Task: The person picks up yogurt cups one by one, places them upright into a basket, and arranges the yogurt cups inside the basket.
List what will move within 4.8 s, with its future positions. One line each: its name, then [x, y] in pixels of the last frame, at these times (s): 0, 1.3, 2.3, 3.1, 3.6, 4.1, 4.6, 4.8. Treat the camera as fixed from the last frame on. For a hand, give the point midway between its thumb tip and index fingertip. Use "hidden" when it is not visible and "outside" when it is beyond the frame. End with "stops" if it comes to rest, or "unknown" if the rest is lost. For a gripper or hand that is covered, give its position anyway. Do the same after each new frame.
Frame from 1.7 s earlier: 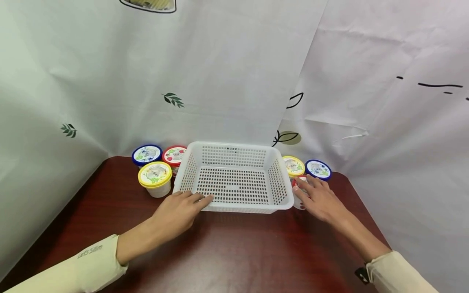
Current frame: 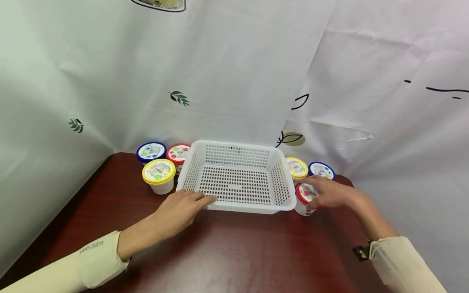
red-lidded yogurt cup: [307, 198] [313, 202] [318, 196] [319, 191] [316, 187] [313, 185] [306, 183] [303, 181]
right hand: [301, 197] [308, 202] [314, 196] [315, 193] [312, 188] [309, 186] [302, 183] [298, 182]

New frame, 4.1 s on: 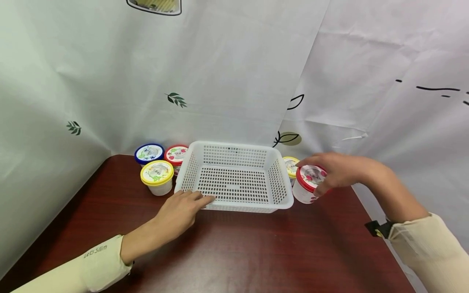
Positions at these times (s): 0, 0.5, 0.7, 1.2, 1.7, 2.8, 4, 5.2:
red-lidded yogurt cup: [309, 183] [302, 181] [299, 179] [296, 179] [291, 177] [282, 178] [272, 180] [265, 188]
right hand: [305, 184] [298, 182] [294, 180] [290, 179] [284, 179] [275, 178] [265, 180] [258, 189]

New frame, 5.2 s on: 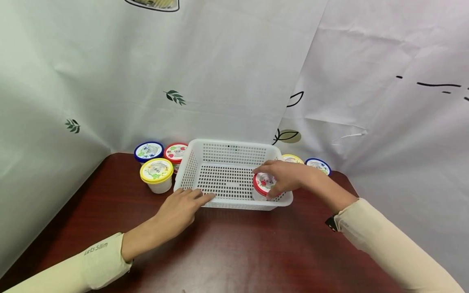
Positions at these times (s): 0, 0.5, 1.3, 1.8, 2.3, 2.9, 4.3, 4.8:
right hand: [257, 187] [258, 188] [257, 189] [255, 189] [254, 189] [254, 189] [265, 184] [270, 182]

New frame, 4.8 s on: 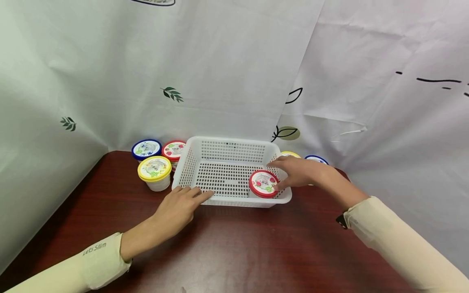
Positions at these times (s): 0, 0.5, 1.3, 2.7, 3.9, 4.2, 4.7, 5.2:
blue-lidded yogurt cup: [315, 163] [315, 163] [315, 163] [315, 163] [315, 163] [315, 163] [315, 163] [310, 175]
right hand: [268, 179] [272, 178] [277, 177] [289, 172] [300, 170] [301, 170] [303, 170] [306, 171]

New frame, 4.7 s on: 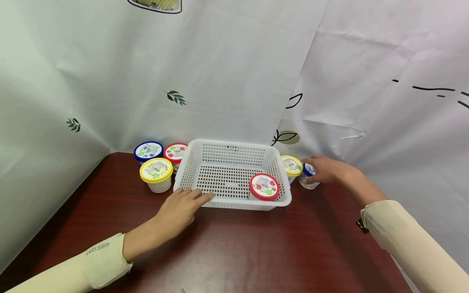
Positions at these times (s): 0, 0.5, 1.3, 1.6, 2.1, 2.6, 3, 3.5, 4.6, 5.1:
blue-lidded yogurt cup: [311, 175] [310, 175] [308, 173] [307, 173] [306, 173] [309, 174] [309, 174] [310, 175] [321, 176] [319, 178]
right hand: [302, 174] [305, 175] [304, 172] [304, 172] [304, 172] [304, 170] [304, 170] [305, 172] [318, 174] [315, 175]

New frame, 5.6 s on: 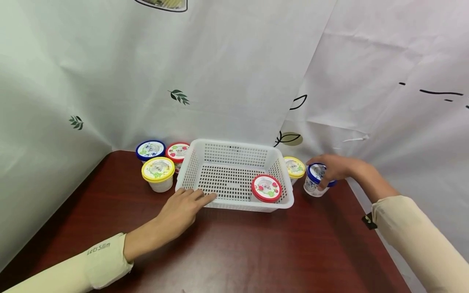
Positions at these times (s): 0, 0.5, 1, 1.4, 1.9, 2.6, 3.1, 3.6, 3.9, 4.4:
blue-lidded yogurt cup: [319, 179] [319, 176] [315, 173] [315, 172] [315, 172] [306, 166] [301, 163] [296, 162] [294, 163] [291, 161]
right hand: [313, 177] [314, 174] [310, 172] [310, 171] [310, 171] [299, 163] [294, 160] [289, 159] [287, 159] [282, 158]

